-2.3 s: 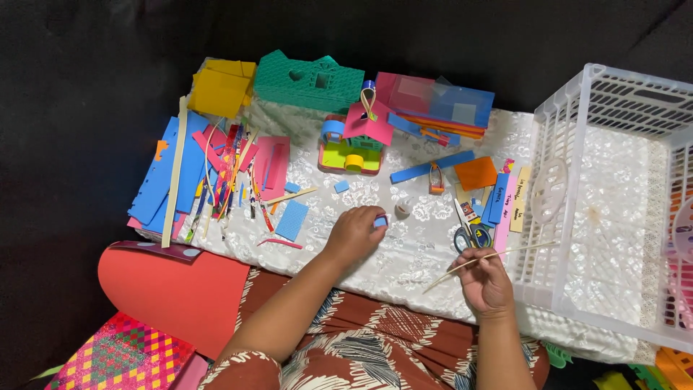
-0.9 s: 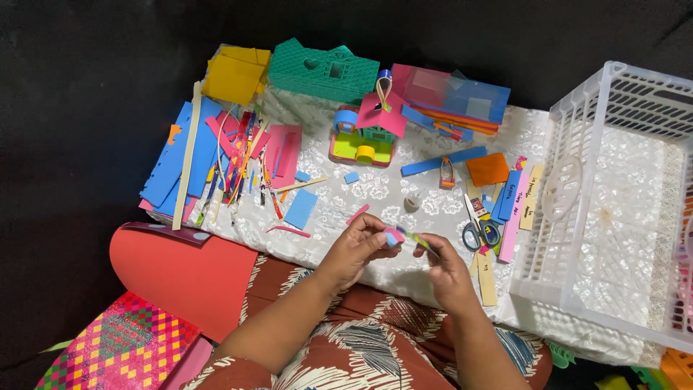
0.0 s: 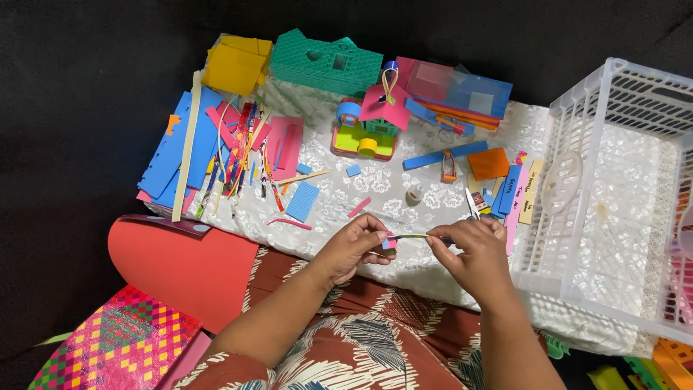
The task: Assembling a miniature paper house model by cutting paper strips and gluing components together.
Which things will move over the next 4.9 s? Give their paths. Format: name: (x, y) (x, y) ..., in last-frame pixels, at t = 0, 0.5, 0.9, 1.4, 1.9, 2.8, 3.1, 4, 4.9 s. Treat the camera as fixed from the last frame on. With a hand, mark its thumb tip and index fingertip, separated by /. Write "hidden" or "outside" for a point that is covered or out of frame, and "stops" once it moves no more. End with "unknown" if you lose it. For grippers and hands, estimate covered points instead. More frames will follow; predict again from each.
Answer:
small pink and blue paper piece: (389, 245) (385, 246) (385, 246) (386, 249) (387, 252) (383, 250) (382, 243) (376, 241) (371, 236)
long printed cardboard strip: (435, 235) (474, 223) (482, 219) (409, 239) (404, 234) (405, 242) (408, 246) (398, 239) (403, 235)
left hand: (383, 233)/(385, 230) (381, 237)/(381, 233) (382, 240)/(379, 234) (378, 238)/(381, 237) (382, 242)/(381, 239) (380, 237)/(380, 238) (382, 256)/(382, 239) (375, 244)/(378, 237) (371, 241)/(372, 234)
right hand: (430, 237)/(431, 232) (403, 233)/(401, 230) (400, 228)/(400, 230) (402, 231)/(405, 230) (397, 234)/(404, 235) (390, 246)/(390, 238) (392, 251)/(392, 246) (400, 249)/(397, 241) (406, 243)/(405, 238)

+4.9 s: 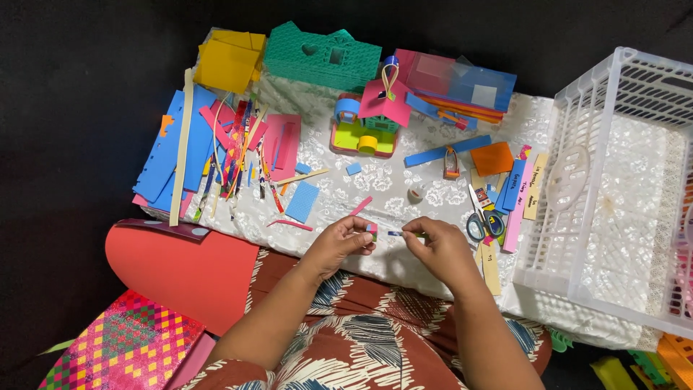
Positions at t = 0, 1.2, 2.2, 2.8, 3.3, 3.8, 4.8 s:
long printed cardboard strip: (403, 234) (450, 221) stops
small white glue bottle: (415, 194) (455, 241) (434, 280) stops
right hand: (407, 238)/(406, 232) (444, 251)/(450, 228) (434, 296)/(423, 265) (426, 293)/(417, 264) stops

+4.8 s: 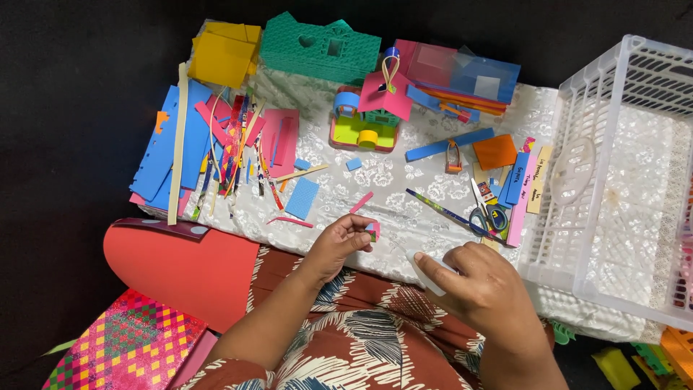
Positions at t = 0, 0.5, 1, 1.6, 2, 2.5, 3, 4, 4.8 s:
small pink and blue paper piece: (372, 231) (373, 230) (367, 227) (360, 225) (360, 223) (357, 222) (362, 223) (374, 224) (384, 234)
long printed cardboard strip: (455, 218) (455, 218) (455, 218) (455, 218) (455, 218) (455, 218) (455, 218) (414, 233) (422, 234)
small white glue bottle: (430, 276) (433, 277) (505, 228) (471, 191) (458, 177) (428, 169) (427, 176) (433, 176) (433, 176)
left hand: (367, 239)/(373, 224) (367, 238)/(373, 223) (364, 231)/(366, 217) (359, 229)/(361, 217) (358, 227)/(358, 215) (353, 225)/(354, 216) (360, 227)/(360, 217) (373, 230)/(375, 215) (385, 249)/(383, 225)
right hand: (428, 286)/(418, 260) (430, 289)/(421, 262) (499, 234)/(504, 213) (484, 193)/(472, 190) (448, 185)/(459, 169) (423, 177)/(435, 165) (424, 185)/(439, 161) (409, 235)/(408, 233) (397, 234)/(401, 234)

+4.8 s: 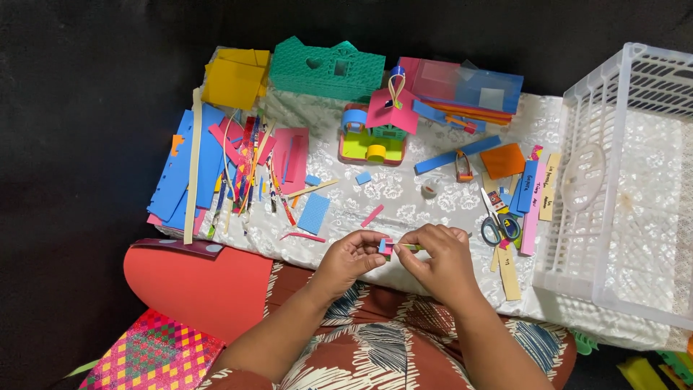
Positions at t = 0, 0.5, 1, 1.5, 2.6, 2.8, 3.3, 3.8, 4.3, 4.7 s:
long printed cardboard strip: (409, 247) (413, 245) (414, 249) (410, 248) (418, 241) (422, 241) (417, 240) (406, 240) (403, 239) (403, 258)
left hand: (387, 262)/(384, 238) (389, 264)/(385, 239) (391, 266)/(387, 240) (393, 266)/(389, 241) (392, 273)/(390, 246) (393, 274)/(390, 247) (377, 256)/(375, 233) (379, 259)/(374, 239) (383, 257)/(370, 238) (385, 258)/(371, 239)
right hand: (397, 246)/(400, 246) (396, 244)/(402, 244) (395, 245)/(401, 245) (391, 245)/(399, 244) (393, 253)/(396, 224) (393, 252)/(396, 224) (421, 241)/(419, 232) (409, 249)/(415, 249) (407, 245)/(413, 242) (407, 241)/(412, 237)

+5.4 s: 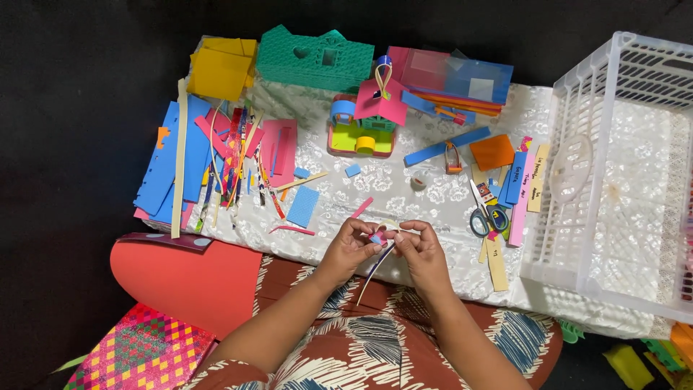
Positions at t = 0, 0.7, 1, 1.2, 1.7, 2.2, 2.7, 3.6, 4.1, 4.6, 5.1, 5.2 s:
small pink and blue paper piece: (378, 238) (378, 238) (376, 236) (375, 237) (377, 237) (372, 228) stops
long printed cardboard strip: (391, 246) (387, 242) (390, 237) (391, 237) (391, 237) (384, 227) stops
dark-handled scissors: (484, 210) (484, 210) (484, 210) (484, 210) (484, 210) (484, 210) (485, 211) (399, 261) (397, 258) stops
left hand: (383, 246)/(368, 230) (380, 246)/(366, 231) (379, 246)/(365, 231) (381, 245)/(365, 230) (379, 246)/(365, 231) (375, 239)/(359, 224) (374, 234)/(357, 221) (373, 233)/(356, 216) stops
right hand: (397, 235)/(403, 226) (397, 237)/(401, 223) (391, 244)/(400, 225) (391, 245)/(400, 223) (392, 241)/(401, 221) (428, 232)/(433, 216) (483, 226)/(497, 203) (400, 280)/(400, 258) (399, 274)/(399, 256) (399, 271)/(397, 257) stops

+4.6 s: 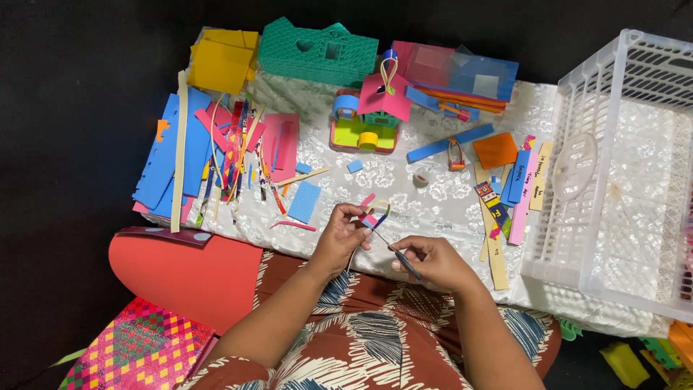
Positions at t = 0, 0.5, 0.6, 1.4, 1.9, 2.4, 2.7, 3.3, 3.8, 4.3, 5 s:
small pink and blue paper piece: (369, 221) (370, 221) (369, 220) (370, 212) (357, 174) (338, 172) (317, 163) (354, 215) (381, 235) (375, 225) (377, 225)
long printed cardboard strip: (382, 218) (383, 219) (382, 219) (373, 184) (362, 142) (353, 136) (331, 123) (389, 181) (417, 228) (398, 246) (386, 241)
dark-handled scissors: (396, 252) (396, 251) (397, 250) (415, 239) (461, 229) stops
short printed cardboard strip: hidden hidden hidden (352, 255) (355, 220) (361, 229) (345, 210) (327, 178) stops
left hand: (371, 229)/(358, 213) (370, 227)/(358, 210) (370, 226)/(358, 210) (370, 219)/(361, 198) (360, 183)/(348, 156) (342, 182)/(334, 155) (322, 174)/(310, 145) (352, 227)/(352, 194) (371, 239)/(383, 217) (369, 235)/(381, 215) (373, 233)/(384, 210)
right hand: (398, 267)/(396, 253) (398, 264)/(397, 251) (398, 264)/(397, 252) (420, 256)/(417, 234) (460, 244)/(465, 232) (430, 239)/(429, 231) (406, 240)/(406, 234) (413, 239)/(410, 235) (428, 239)/(427, 231) (401, 271)/(398, 262) (392, 243)/(392, 241)

